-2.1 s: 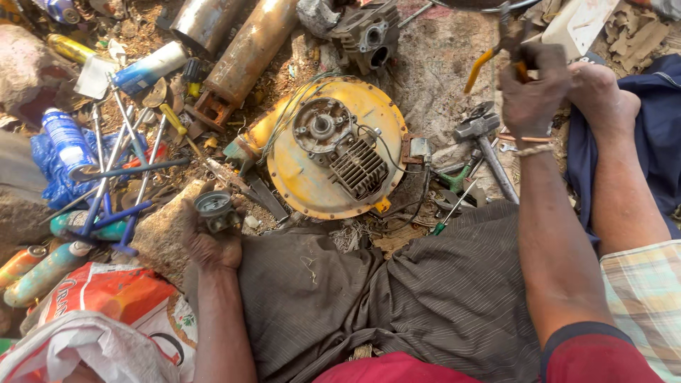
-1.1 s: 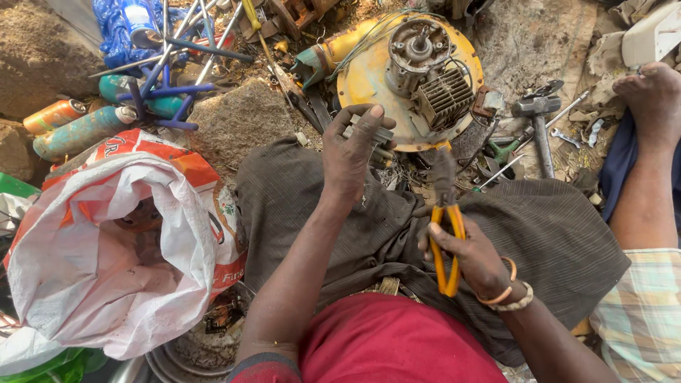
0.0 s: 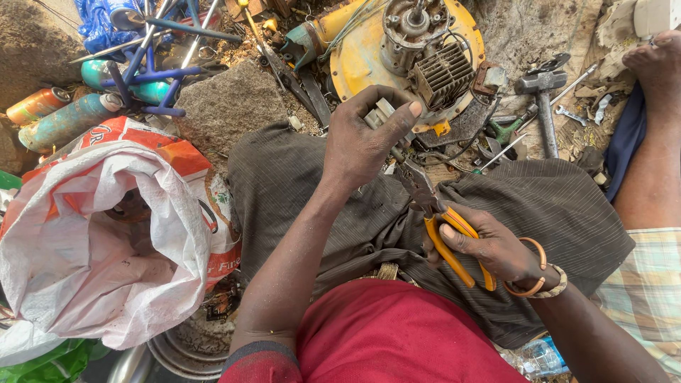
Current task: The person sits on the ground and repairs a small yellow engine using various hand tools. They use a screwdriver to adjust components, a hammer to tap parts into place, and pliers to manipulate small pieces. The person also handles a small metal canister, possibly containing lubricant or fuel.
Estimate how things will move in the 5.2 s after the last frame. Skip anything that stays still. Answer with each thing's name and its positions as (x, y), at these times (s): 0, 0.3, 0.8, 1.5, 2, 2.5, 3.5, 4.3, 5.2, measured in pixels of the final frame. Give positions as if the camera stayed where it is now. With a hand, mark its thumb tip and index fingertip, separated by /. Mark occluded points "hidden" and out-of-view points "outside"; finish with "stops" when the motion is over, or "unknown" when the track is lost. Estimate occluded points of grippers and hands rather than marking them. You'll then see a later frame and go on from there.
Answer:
small round metal carburetor part: (387, 120) (396, 124) (390, 112) (403, 158) (398, 157) (395, 154) (387, 179) (336, 152) (330, 127)
yellow-handled pliers: (438, 218) (432, 219) (435, 184) (442, 193) (440, 188) (436, 183) (438, 189) (570, 106) hidden
left hand: (418, 112)/(408, 108) (429, 119)/(416, 118) (424, 107)/(400, 106) (413, 168)/(401, 146) (407, 165)/(399, 147) (403, 167)/(404, 143) (382, 153)/(394, 161) (312, 115)/(341, 127) (300, 97)/(333, 106)
right hand: (444, 229)/(426, 222) (436, 234)/(418, 239) (440, 201)/(445, 170) (435, 210)/(423, 186) (430, 210)/(424, 177) (427, 211)/(424, 180) (440, 193)/(446, 166) (560, 124)/(577, 118) (530, 131)/(544, 124)

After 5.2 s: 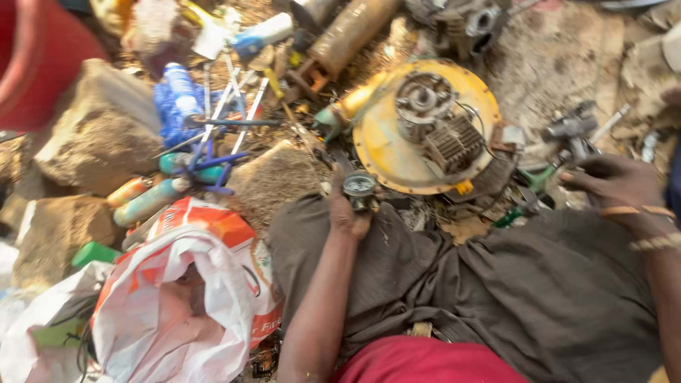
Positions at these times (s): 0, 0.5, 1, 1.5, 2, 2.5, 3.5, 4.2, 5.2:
small round metal carburetor part: (360, 190) (360, 176) (350, 162) (347, 167) (348, 166) (347, 167) (338, 172) (337, 170) (333, 169)
green-handled screwdriver: (516, 211) (545, 196) (425, 228) (394, 241) (394, 239) (391, 242) (382, 243) (377, 240) (384, 243)
left hand: (331, 167)/(362, 171) (334, 152)/(358, 156) (332, 149)/(347, 143) (327, 154)/(342, 146) (326, 155)/(339, 148) (326, 156)/(341, 148) (317, 162)/(331, 151) (314, 162)/(326, 152) (312, 161)/(322, 151)
right hand: (566, 177)/(581, 169) (571, 173)/(548, 171) (431, 258)/(428, 227) (397, 265)/(400, 243) (399, 264)/(401, 244) (402, 252)/(390, 246) (396, 261)/(388, 253) (387, 253)/(377, 246) (397, 246)/(383, 250)

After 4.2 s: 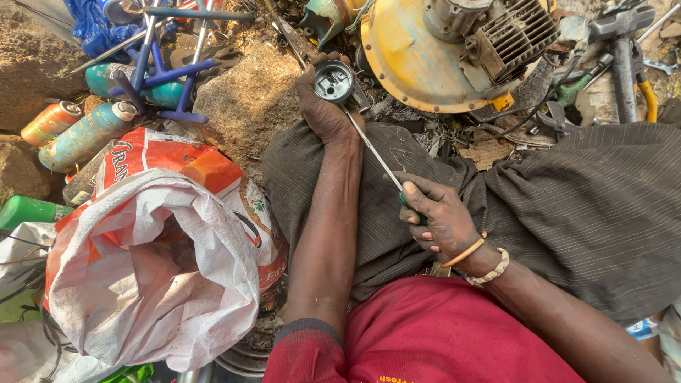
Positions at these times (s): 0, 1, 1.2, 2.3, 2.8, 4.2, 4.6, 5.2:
small round metal carburetor part: (334, 83) (329, 82) (331, 82) (379, 92) (422, 115) hidden hidden hidden
green-handled screwdriver: (388, 170) (400, 174) (398, 172) (492, 124) (525, 105) (527, 124) (587, 93) (635, 25)
left hand: (306, 73)/(318, 58) (302, 70)/(314, 57) (306, 69)/(317, 57) (342, 75)/(379, 70) (400, 102)/(403, 101) outside (360, 88)/(340, 51) (434, 34)/(404, 8)
right hand: (408, 185)/(390, 177) (419, 176)/(400, 182) (419, 176)/(395, 182) (451, 156)/(471, 152) (468, 131)/(491, 125) (501, 150)/(503, 147) (553, 125)/(559, 104) (606, 56)/(610, 47)

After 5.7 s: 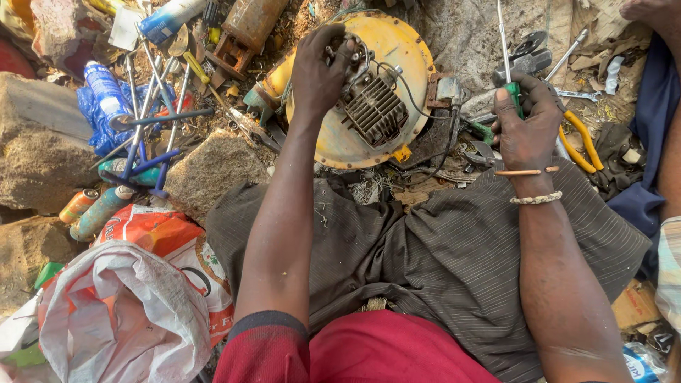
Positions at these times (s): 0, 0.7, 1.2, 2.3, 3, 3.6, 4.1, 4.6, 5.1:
green-handled screwdriver: (508, 66) (497, 79) (499, 76) (554, 83) (560, 105) stops
left hand: (352, 44)/(341, 31) (391, 77)/(387, 75) (430, 131)/(411, 102) (450, 103)/(455, 90) (209, 230)/(235, 210) (256, 248)/(276, 230) (209, 275)/(212, 257) (421, 191)/(413, 171) (443, 170)/(438, 164)
right hand: (497, 90)/(510, 77) (490, 104)/(503, 93) (485, 104)/(504, 85) (542, 109)/(555, 89) (615, 207)/(575, 180) (607, 300)/(581, 271) (586, 250)/(574, 232) (504, 200)/(518, 155) (523, 168)/(517, 155)

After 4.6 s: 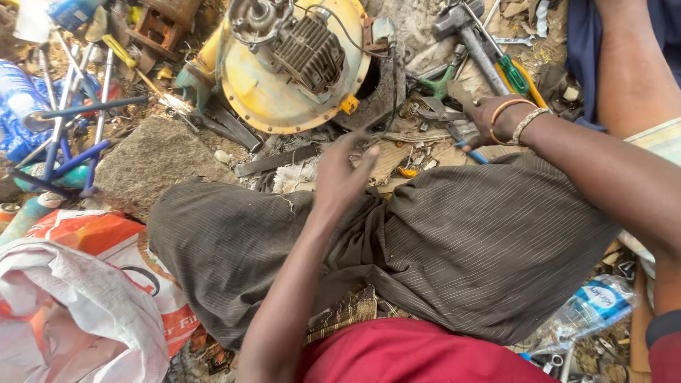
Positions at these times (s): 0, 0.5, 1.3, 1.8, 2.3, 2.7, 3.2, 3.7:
blue-handled metal snips: (452, 122) (458, 116) (488, 47) (441, 99) (443, 94) (424, 88) (432, 82) (426, 86)
black ignition cable: (393, 101) (395, 106) (390, 89) (393, 87) (394, 87) (406, 95) (408, 77) (406, 76)
left hand: (377, 152)/(367, 135) (397, 132)/(394, 130) (385, 125)/(389, 116) (384, 124)/(392, 116) (384, 131)/(395, 125) (428, 123)/(406, 117) (447, 77)/(408, 83) (446, 82)/(418, 88)
right hand: (462, 155)/(468, 111) (474, 119)/(468, 109) (478, 66)/(467, 17) (439, 123)/(435, 116) (448, 126)/(438, 111) (424, 103)/(416, 111) (452, 115)/(433, 104) (442, 126)/(425, 125)

